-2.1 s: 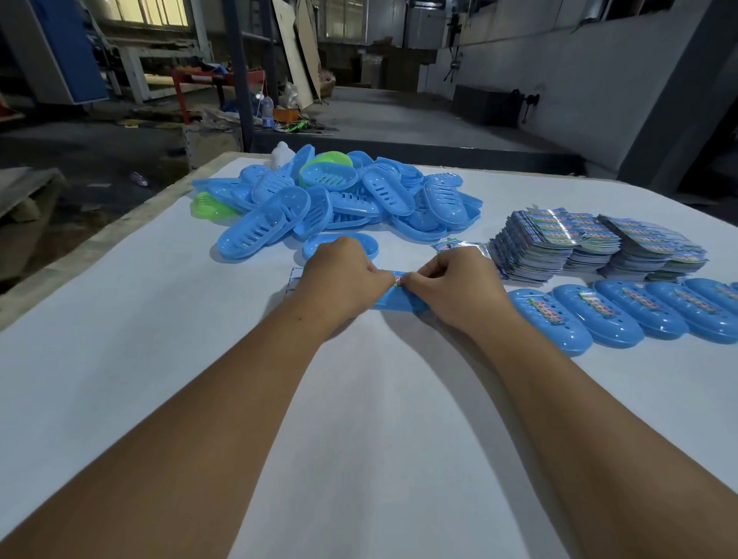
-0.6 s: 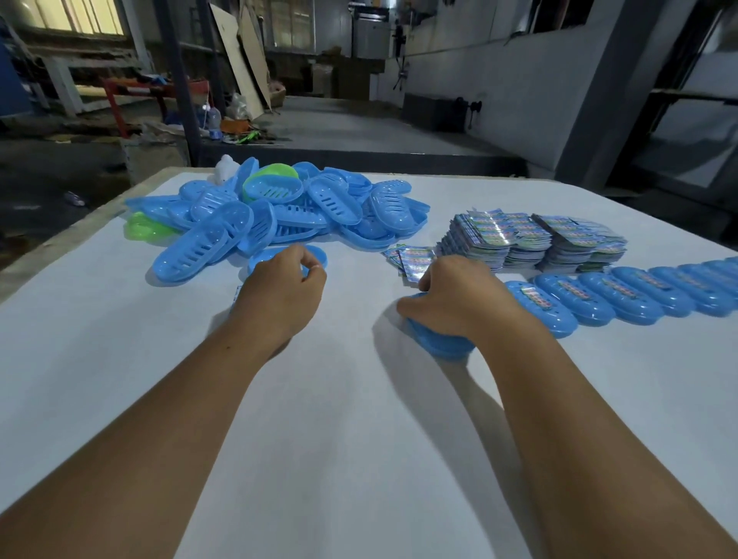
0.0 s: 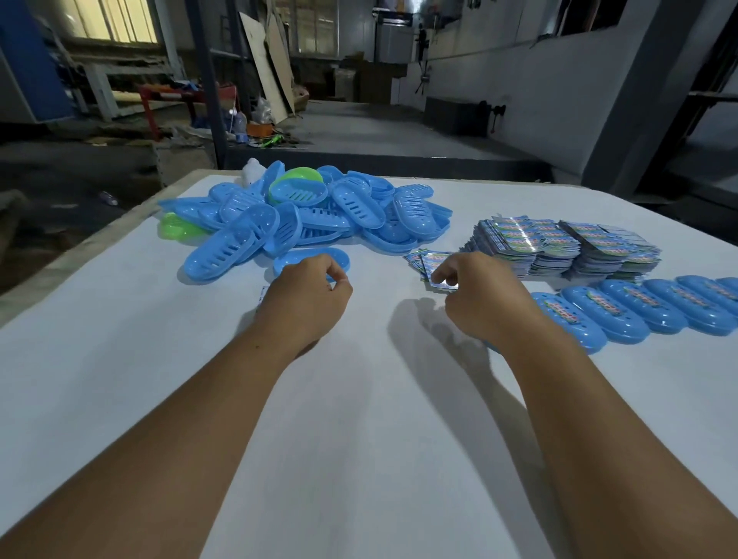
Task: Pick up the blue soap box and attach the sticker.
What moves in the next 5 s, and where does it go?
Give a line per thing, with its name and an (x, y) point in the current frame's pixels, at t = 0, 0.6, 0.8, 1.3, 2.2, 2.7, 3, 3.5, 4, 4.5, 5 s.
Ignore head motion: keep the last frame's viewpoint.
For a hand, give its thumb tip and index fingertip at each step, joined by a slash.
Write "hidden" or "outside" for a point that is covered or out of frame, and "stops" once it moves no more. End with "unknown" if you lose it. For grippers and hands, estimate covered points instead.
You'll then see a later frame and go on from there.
blue soap box: (486, 334) (504, 326) stops
blue soap box: (220, 251) (226, 234) (223, 243) (262, 215) (358, 307) (359, 307) (358, 307) (358, 314) stops
mostly used sticker sheet: (264, 293) (264, 293) (264, 293) (264, 293) (264, 293) (276, 317) (276, 317) (314, 268) (355, 248) (357, 249) (349, 249)
small colorful sticker: hidden (280, 329) (280, 329) (280, 329) (280, 329) (284, 328) (284, 327) (332, 302) (370, 273) (371, 273) (362, 270)
left hand: (341, 277)/(341, 282) (243, 247)/(230, 238) (224, 267)/(207, 251) (247, 209)/(251, 205) (289, 291)/(256, 291) (296, 299)/(272, 280) (302, 299)/(277, 285) (356, 260)/(324, 218) (345, 269)/(329, 232) (349, 269)/(336, 232) (337, 265)/(341, 245)
right hand: (461, 295)/(434, 276) (394, 293)/(381, 290) (393, 293)/(381, 292) (389, 284)/(382, 262) (364, 310)/(366, 279) (364, 310)/(367, 280) (364, 311)/(366, 282) (349, 280)/(351, 282) (384, 263)/(386, 246) (383, 261)/(385, 245) (383, 264)/(374, 262)

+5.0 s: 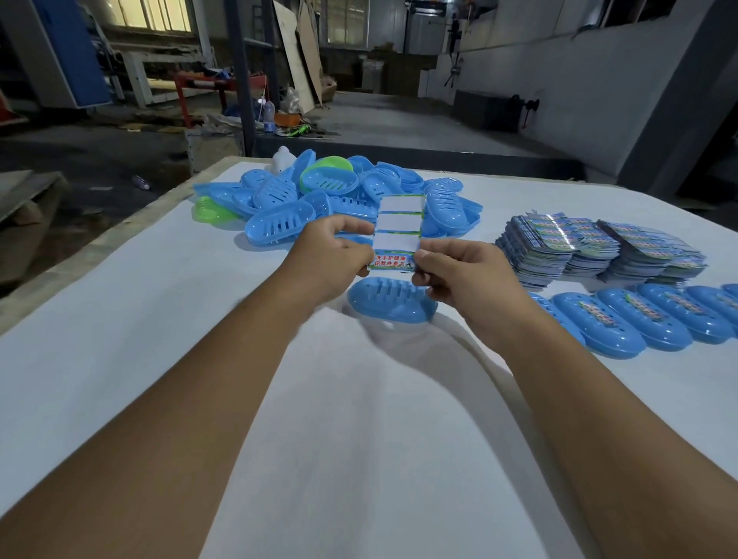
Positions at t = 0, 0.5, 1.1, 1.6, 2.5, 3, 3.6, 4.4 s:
mostly used sticker sheet: (397, 233) (397, 231) (407, 227) (409, 230) (445, 258) hidden hidden hidden
small colorful sticker: (392, 260) (403, 253) (402, 258) (389, 256) (368, 252) (381, 253) (398, 253) (400, 257)
left hand: (369, 254)/(373, 233) (399, 245)/(388, 254) (403, 253)/(397, 267) (378, 259)/(379, 273) (356, 252)/(353, 258) (380, 253)/(373, 240) (426, 273)/(399, 231) (382, 248)/(380, 263)
right hand: (415, 255)/(407, 253) (411, 248)/(409, 233) (410, 250)/(413, 231) (426, 251)/(429, 233) (472, 269)/(465, 256) (419, 264)/(416, 274) (411, 253)/(403, 271) (411, 257)/(417, 271)

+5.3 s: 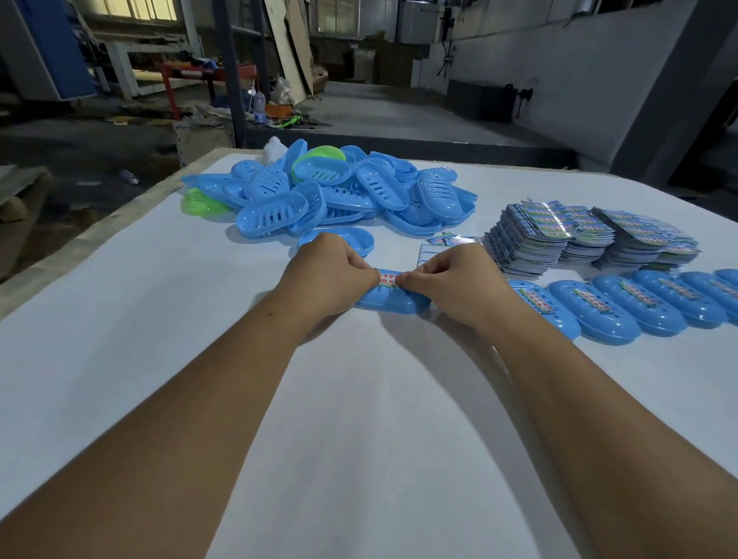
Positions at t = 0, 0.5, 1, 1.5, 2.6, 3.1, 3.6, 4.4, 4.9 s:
blue soap box: (390, 296) (393, 296) (386, 291) (490, 325) (552, 313) stops
blue soap box: (338, 240) (338, 240) (338, 240) (338, 240) (359, 240) (381, 283) (390, 297) (380, 299) (380, 299)
colorful sticker sheet: hidden hidden hidden hidden hidden hidden (467, 255) (457, 232) (372, 238)
small colorful sticker: (387, 279) (390, 274) hidden hidden hidden hidden (542, 308) stops
left hand: (373, 276)/(375, 283) (383, 266)/(365, 269) (380, 255)/(374, 245) (367, 255)/(365, 250) (347, 231)/(343, 238) (371, 239)/(366, 261) (395, 277)/(387, 276) (392, 254)/(386, 269) (369, 243)/(368, 266)
right hand: (396, 275)/(413, 293) (392, 270)/(418, 280) (379, 284)/(373, 248) (448, 300)/(469, 292) (415, 272)/(409, 239) (385, 312)/(382, 256) (468, 282)/(468, 274) (482, 228)/(485, 242) (383, 275)/(382, 278)

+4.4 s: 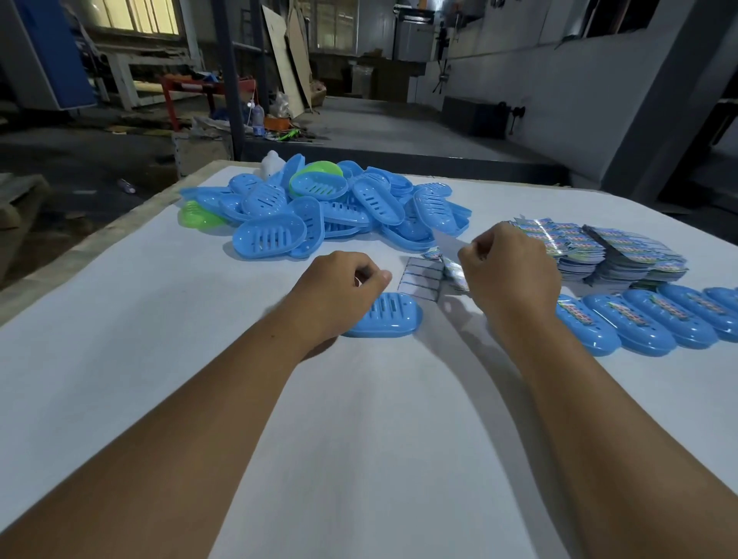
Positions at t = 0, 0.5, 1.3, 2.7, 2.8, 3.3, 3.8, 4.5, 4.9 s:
colorful sticker sheet: (451, 248) (366, 254) (394, 268) (412, 284) (412, 285) (410, 299) (414, 305) (333, 293) (307, 315)
small colorful sticker: hidden hidden (400, 236) (403, 249) (403, 250) (397, 261) (401, 268) (423, 258) (414, 262)
left hand: (387, 270)/(381, 284) (364, 259)/(363, 281) (384, 253)/(381, 259) (374, 248)/(373, 226) (375, 249)/(372, 229) (388, 257)/(387, 236) (390, 263)/(389, 246) (307, 252)/(319, 240) (313, 263)/(305, 261)
right hand: (475, 245)/(478, 258) (377, 290)/(376, 294) (389, 274)/(414, 234) (409, 252)/(415, 234) (407, 253)/(415, 236) (400, 260)/(398, 275) (417, 264)/(421, 284) (438, 257)/(451, 282) (432, 262)/(447, 286)

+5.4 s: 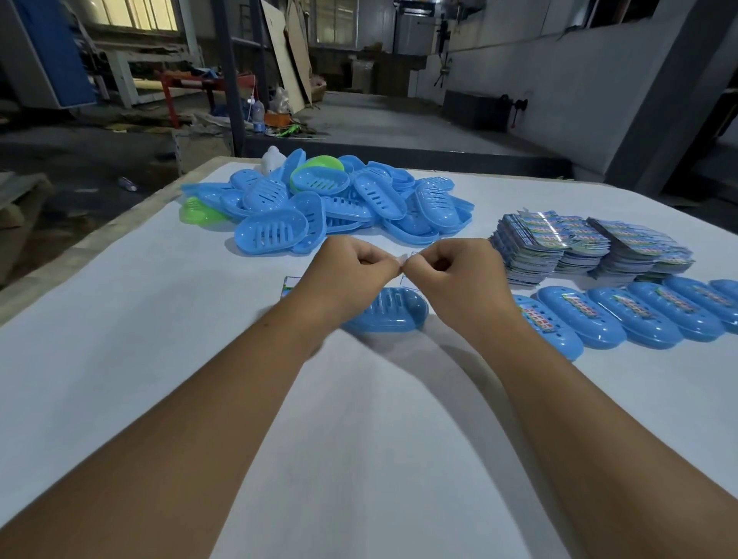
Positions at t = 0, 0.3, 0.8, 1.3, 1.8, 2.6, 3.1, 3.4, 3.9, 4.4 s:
blue soap box: (386, 311) (386, 311) (386, 311) (382, 312) (383, 314) (378, 311) (445, 323) (487, 338) (532, 340) (547, 319)
small colorful sticker: (402, 260) (400, 258) (396, 268) (382, 297) (383, 300) (377, 299) hidden hidden hidden hidden
left hand: (405, 256)/(402, 272) (400, 250)/(396, 261) (377, 264)/(367, 280) (377, 295)/(357, 304) (372, 294)/(351, 296) (358, 265)/(340, 283) (349, 260)/(330, 279) (351, 271)/(331, 289) (336, 270)/(323, 283) (268, 258)/(267, 236)
right hand: (412, 260)/(428, 284) (409, 255)/(417, 280) (413, 263)/(435, 286) (394, 291)/(414, 311) (391, 295)/(413, 310) (379, 279)/(386, 268) (408, 310)/(439, 302) (437, 316)/(497, 316) (490, 302)/(481, 273) (425, 293)/(427, 280)

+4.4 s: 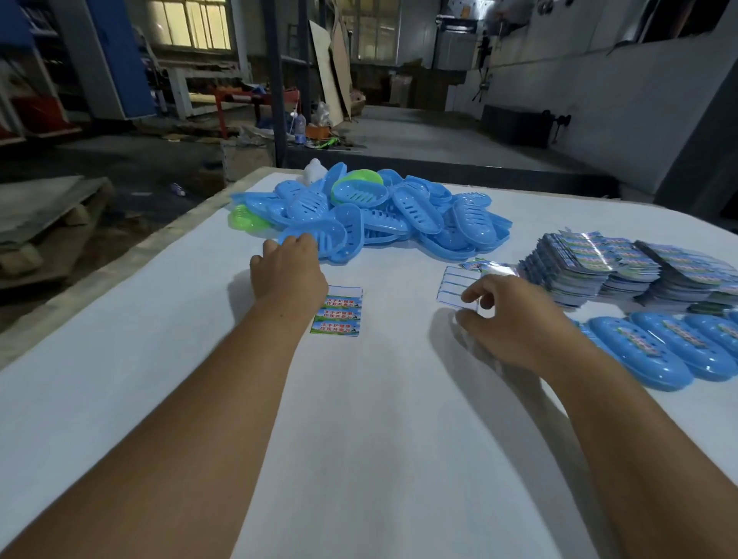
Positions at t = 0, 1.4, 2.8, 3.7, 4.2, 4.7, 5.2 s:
blue soap box: (311, 237) (425, 299) (436, 307) (456, 318) stops
colorful sticker sheet: (338, 311) (338, 311) (347, 314) (413, 277) (438, 279) (442, 282) (451, 296)
left hand: (308, 265)/(308, 244) (392, 254)/(393, 263) (372, 322)/(352, 276) (427, 278)/(410, 244) (403, 259)/(405, 241) (411, 263)/(409, 243) (428, 277)/(427, 260)
right hand: (460, 308)/(462, 295) (418, 318)/(428, 266) (429, 321)/(445, 284) (417, 286)/(424, 262) (442, 276)/(447, 258) (442, 273)/(458, 264) (440, 278)/(436, 295)

